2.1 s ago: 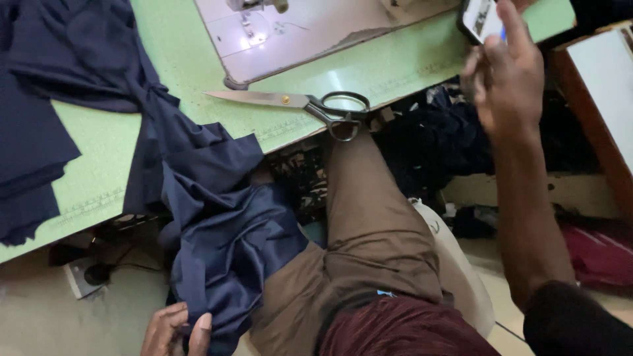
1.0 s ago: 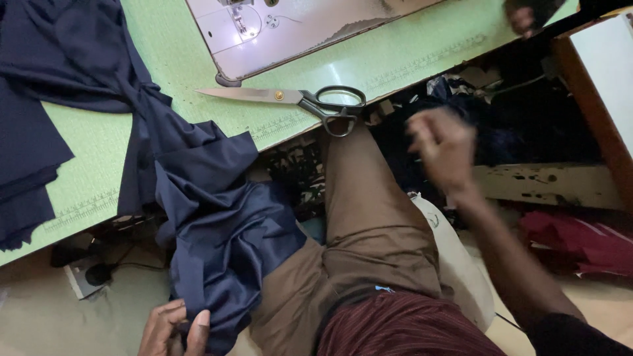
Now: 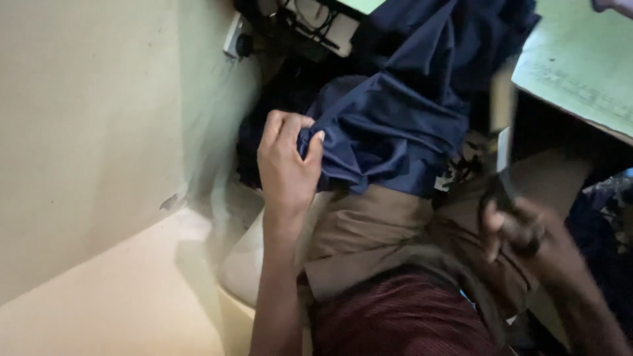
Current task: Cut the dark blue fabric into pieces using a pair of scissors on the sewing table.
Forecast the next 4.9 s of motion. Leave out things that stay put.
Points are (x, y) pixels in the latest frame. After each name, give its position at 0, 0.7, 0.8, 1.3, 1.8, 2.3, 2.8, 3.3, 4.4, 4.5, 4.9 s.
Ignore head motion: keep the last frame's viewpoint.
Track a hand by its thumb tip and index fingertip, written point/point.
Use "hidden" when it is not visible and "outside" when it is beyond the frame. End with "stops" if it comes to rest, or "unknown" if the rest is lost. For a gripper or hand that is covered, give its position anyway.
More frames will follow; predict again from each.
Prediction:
large black-handled tailor's scissors: (502, 153) (397, 195) (396, 193) (406, 188) (476, 184) (435, 190) (383, 211) (390, 217) (403, 197) (407, 195) (418, 186)
long dark blue satin fabric: (415, 99) (383, 105) (382, 107) (381, 101) (422, 83) (393, 119) (384, 120) (373, 114) (358, 108) (353, 102) (348, 103)
left hand: (315, 133)/(309, 126) (269, 135)/(284, 146) (268, 134)/(282, 153) (278, 137)/(274, 144) (375, 93)/(369, 107) (302, 158)/(302, 152) (295, 134)/(295, 137) (296, 136)/(301, 149) (291, 132)/(296, 138) (288, 132)/(294, 140) (289, 132)/(291, 142)
right hand: (488, 218)/(484, 222) (436, 253)/(433, 237) (434, 253)/(442, 243) (446, 242)/(460, 238) (502, 249)/(491, 262) (460, 266)/(458, 267) (423, 271)/(418, 277) (425, 287)/(438, 290) (447, 259)/(442, 250) (446, 255)/(453, 246) (462, 235)/(470, 240)

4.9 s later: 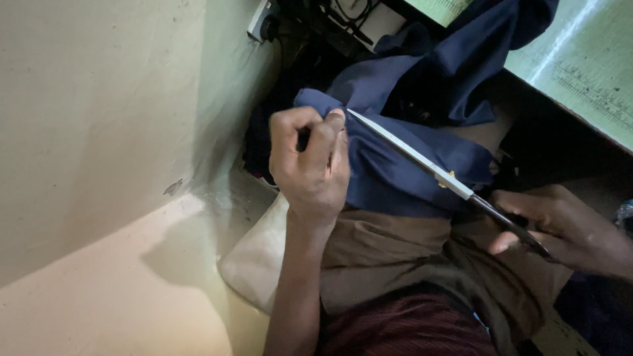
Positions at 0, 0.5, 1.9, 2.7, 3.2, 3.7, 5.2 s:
large black-handled tailor's scissors: (454, 184) (484, 181) (474, 204) outside outside (415, 219) (460, 211)
long dark blue satin fabric: (410, 84) (441, 122) (476, 75) (558, 75) (463, 179) (459, 116) (467, 109)
left hand: (336, 110)/(339, 121) (410, 91)/(403, 92) (422, 89)/(421, 102) (535, 108)/(520, 109) (335, 176)/(324, 178) (301, 126)/(307, 132) (366, 125)/(361, 111)
right hand: (495, 239)/(499, 245) (514, 250)/(505, 257) (504, 283)/(495, 288) outside/(608, 288) outside/(598, 238) (468, 292)/(447, 283) (500, 287)/(493, 293)

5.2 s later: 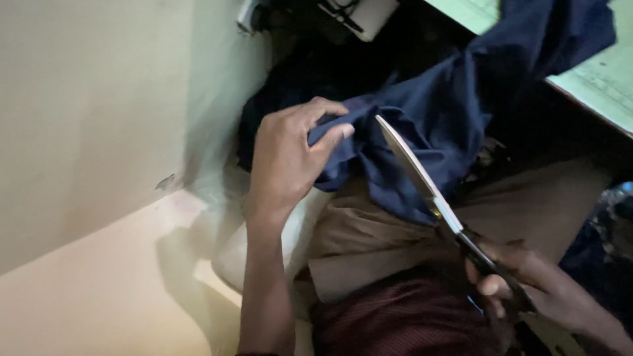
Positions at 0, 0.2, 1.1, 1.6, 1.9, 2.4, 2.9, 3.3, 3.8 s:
large black-handled tailor's scissors: (445, 212) (437, 213) (430, 225) (448, 221) (440, 207) (453, 209) (457, 202) (490, 198) (478, 198)
long dark blue satin fabric: (445, 114) (455, 108) (460, 112) (468, 106) (460, 112) (451, 117) (447, 120) (469, 97) (497, 90)
left hand: (348, 131)/(343, 117) (355, 121)/(360, 111) (360, 115)/(359, 143) (388, 118)/(392, 90) (359, 114)/(365, 107) (353, 130)/(355, 143) (347, 125)/(349, 136) (418, 108)/(402, 100) (431, 78)/(430, 77)
right hand: (483, 287)/(478, 292) (477, 284)/(454, 291) (478, 294)/(455, 308) (490, 292)/(470, 306) (475, 277)/(458, 280) (483, 282)/(496, 271) (500, 263)/(502, 267) (516, 272)/(528, 281) (521, 269)/(478, 275)

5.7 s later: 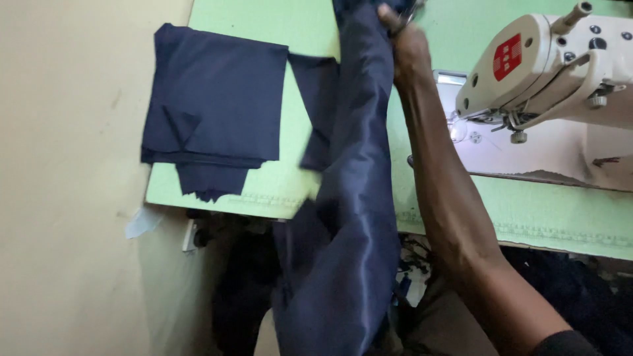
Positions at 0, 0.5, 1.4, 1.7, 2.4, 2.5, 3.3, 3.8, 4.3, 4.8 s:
large black-handled tailor's scissors: (411, 12) (392, 95) (354, 260) (324, 336) (330, 317) (335, 312) (346, 304) (329, 317) (343, 319) (350, 304)
long dark blue satin fabric: (351, 188) (345, 171) (291, 211) (283, 221) (260, 243) (258, 245) (313, 210) (297, 216) (294, 217) (316, 207)

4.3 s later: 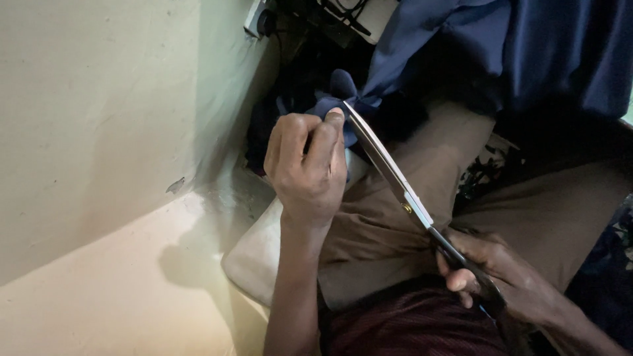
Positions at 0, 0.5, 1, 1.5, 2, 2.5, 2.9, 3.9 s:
large black-handled tailor's scissors: (417, 210) (442, 200) (423, 193) (430, 189) (450, 187) (449, 191) (440, 193) (551, 159)
long dark blue satin fabric: (465, 54) (475, 58) (447, 69) (444, 71) (471, 57) (494, 54) (483, 60) (488, 62)
left hand: (332, 107)/(335, 123) (362, 108)/(354, 97) (316, 124)/(318, 125) (302, 119)/(308, 129) (349, 115)/(346, 108) (363, 86)/(367, 86) (360, 99)/(359, 114) (383, 102)/(383, 89)
right hand: (444, 280)/(448, 281) (477, 271)/(469, 285) (468, 263)/(459, 255) (470, 259)/(483, 252) (487, 253)/(490, 263) (500, 264)/(477, 274) (486, 268)/(471, 266) (552, 247)/(529, 259)

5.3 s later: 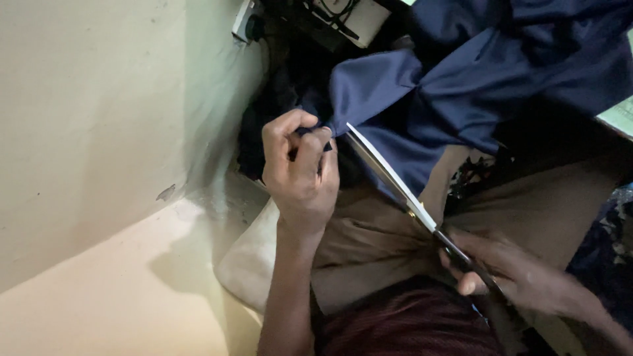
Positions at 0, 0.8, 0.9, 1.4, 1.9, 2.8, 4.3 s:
large black-handled tailor's scissors: (421, 215) (441, 214) (446, 214) (451, 217) (443, 212) (459, 218) (426, 193)
long dark blue satin fabric: (460, 84) (450, 80) (453, 80) (493, 79) (486, 79) (484, 73) (422, 70)
left hand: (309, 135)/(329, 136) (321, 131)/(322, 123) (322, 135)/(337, 113) (387, 118)/(379, 109) (380, 106)/(381, 111) (385, 110)/(392, 87) (300, 117)/(312, 124)
right hand: (459, 283)/(449, 275) (474, 277)/(487, 283) (477, 279)/(491, 284) (497, 280)/(464, 289) (492, 281)/(463, 291) (491, 288)/(482, 300) (474, 264)/(461, 252)

